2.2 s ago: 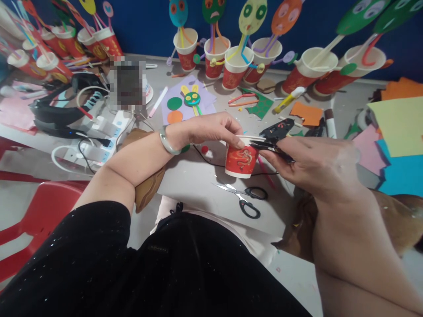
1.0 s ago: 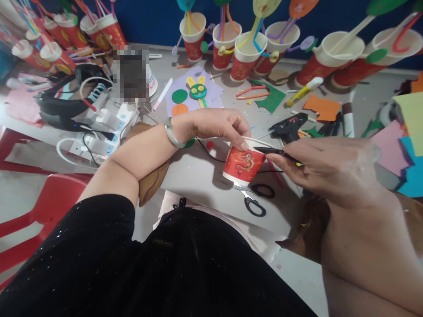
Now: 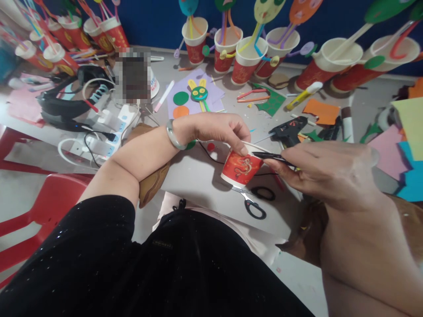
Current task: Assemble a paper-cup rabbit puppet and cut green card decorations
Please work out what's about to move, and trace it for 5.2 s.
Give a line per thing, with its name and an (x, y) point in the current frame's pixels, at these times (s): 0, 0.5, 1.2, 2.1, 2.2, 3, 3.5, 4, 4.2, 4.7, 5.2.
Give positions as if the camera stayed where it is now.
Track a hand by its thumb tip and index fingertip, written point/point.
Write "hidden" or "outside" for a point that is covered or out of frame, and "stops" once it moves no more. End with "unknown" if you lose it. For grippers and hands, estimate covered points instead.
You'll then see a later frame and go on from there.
red paper cup: (242, 166) (243, 165) (247, 158) (260, 132) (261, 131) (264, 130) (267, 133) stops
small dark thread snips: (274, 158) (273, 157) (274, 150) (274, 135) (275, 132) (277, 135) (279, 137) stops
left hand: (252, 157)/(240, 156) (251, 158)/(243, 152) (251, 149)/(245, 146) (270, 120)/(257, 123) (271, 120)/(259, 123) (282, 121)/(255, 126) (286, 125)/(257, 128) (285, 122)/(260, 129) stops
right hand: (263, 159)/(293, 167) (265, 157)/(294, 169) (269, 149)/(298, 164) (273, 139)/(287, 153) (274, 137)/(288, 153) (270, 137)/(284, 154) (272, 137)/(278, 153) (273, 138)/(279, 154) (272, 137)/(279, 153) (273, 137)/(280, 151) (273, 136)/(277, 150)

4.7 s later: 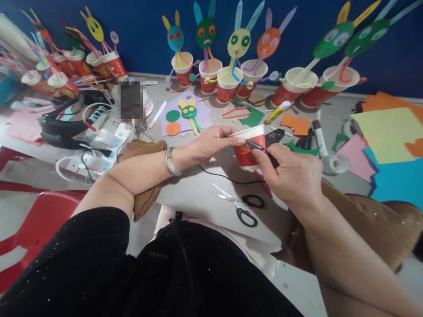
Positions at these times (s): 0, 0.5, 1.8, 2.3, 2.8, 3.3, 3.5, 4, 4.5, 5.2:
red paper cup: (249, 147) (247, 146) (247, 142) (243, 152) (236, 165) (234, 168) (234, 169) (235, 166) (236, 158) (234, 158)
small dark thread snips: (261, 150) (260, 149) (263, 144) (270, 148) (259, 154) (256, 159) (256, 159) (256, 156) (302, 155) (266, 151)
left hand: (257, 137)/(242, 143) (257, 135)/(241, 141) (253, 134)/(240, 138) (249, 143)/(238, 141) (240, 155)/(234, 152) (239, 160)/(231, 156) (240, 162)/(234, 156) (241, 161)/(233, 154) (241, 151)/(236, 147) (254, 153)/(238, 149)
right hand: (253, 149)/(261, 160) (252, 148)/(259, 160) (258, 143)/(268, 164) (258, 150)/(275, 155) (250, 158)/(278, 166) (250, 161)/(276, 169) (249, 162)/(277, 171) (252, 161)/(273, 169) (278, 164)/(281, 158) (243, 152)/(253, 153)

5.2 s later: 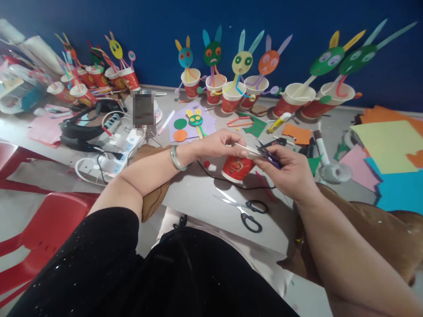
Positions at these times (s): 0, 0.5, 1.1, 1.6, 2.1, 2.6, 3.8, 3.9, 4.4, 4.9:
red paper cup: (239, 164) (255, 143) (257, 133) (260, 135) (257, 139) (252, 150) (257, 145) stops
small dark thread snips: (270, 158) (290, 143) (291, 150) (282, 156) (306, 147) (292, 151) (294, 156) (305, 149) (294, 145) (298, 146)
left hand: (258, 158)/(242, 155) (250, 153)/(253, 118) (251, 157)/(250, 116) (250, 159)/(256, 121) (257, 147)/(261, 122) (257, 159)/(263, 121) (257, 162)/(260, 123) (256, 163)/(258, 123) (251, 164)/(254, 123) (253, 164)/(257, 127)
right hand: (247, 158)/(257, 160) (271, 143)/(272, 147) (271, 147)/(271, 141) (265, 153)/(264, 150) (285, 144)/(288, 131) (270, 145)/(271, 151) (275, 149)/(278, 139) (283, 144)/(279, 145) (252, 155)/(267, 147) (256, 155)/(286, 158)

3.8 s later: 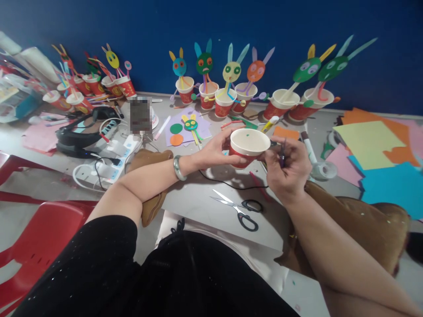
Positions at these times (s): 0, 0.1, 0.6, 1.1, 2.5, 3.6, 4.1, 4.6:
small dark thread snips: (282, 156) (291, 149) (282, 145) (286, 147) (278, 146) (281, 147) (276, 147) (275, 149)
left hand: (249, 163)/(251, 126) (248, 163)/(249, 126) (244, 164)/(245, 126) (246, 164)/(248, 130) (245, 163)/(246, 125) (244, 163)/(250, 126) (243, 155)/(244, 146) (242, 159)/(248, 124)
right hand: (265, 150)/(267, 141) (271, 145)/(269, 146) (244, 156)/(258, 148) (248, 156)/(275, 158) (239, 161)/(271, 159) (243, 162)/(271, 159) (241, 160)/(272, 159) (240, 159)/(269, 158)

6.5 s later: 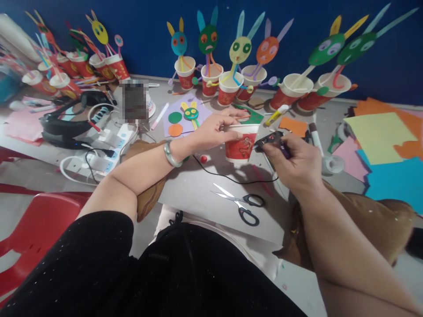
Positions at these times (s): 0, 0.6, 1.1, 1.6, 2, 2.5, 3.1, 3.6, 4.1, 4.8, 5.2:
small dark thread snips: (282, 147) (270, 151) (270, 155) (270, 154) (272, 153) stops
left hand: (245, 138)/(238, 135) (246, 142)/(237, 140) (246, 151)/(242, 144) (248, 149)/(244, 145) stops
right hand: (259, 142)/(274, 152) (253, 149)/(265, 153) (253, 153)/(267, 159) (255, 151)/(268, 159) (258, 148)/(271, 158) (260, 150)/(273, 161) (258, 148)/(271, 159) (259, 148)/(271, 159) (259, 146)/(272, 157) (255, 148)/(271, 157) (256, 148)/(271, 158)

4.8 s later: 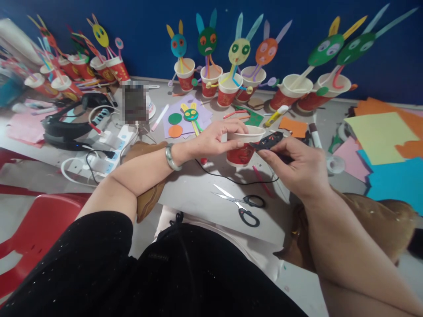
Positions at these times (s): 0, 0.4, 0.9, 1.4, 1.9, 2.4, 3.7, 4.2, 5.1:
red paper cup: (243, 147) (241, 150) (241, 153) (245, 146) (246, 144) (248, 144) (245, 159) (241, 163) (248, 149)
left hand: (249, 147)/(243, 142) (248, 148)/(243, 144) (250, 144)/(242, 144) (252, 138)/(241, 139) (255, 144)/(242, 143) (259, 146)/(242, 143) (257, 152)/(238, 149) (250, 154)/(236, 154) (260, 151)/(240, 148)
right hand: (255, 149)/(271, 157) (255, 149)/(270, 158) (259, 150)/(271, 157) (260, 147)/(277, 149) (258, 147)/(271, 148) (257, 148)/(272, 151) (260, 153)/(276, 158) (256, 161)/(275, 159) (258, 151)/(274, 156)

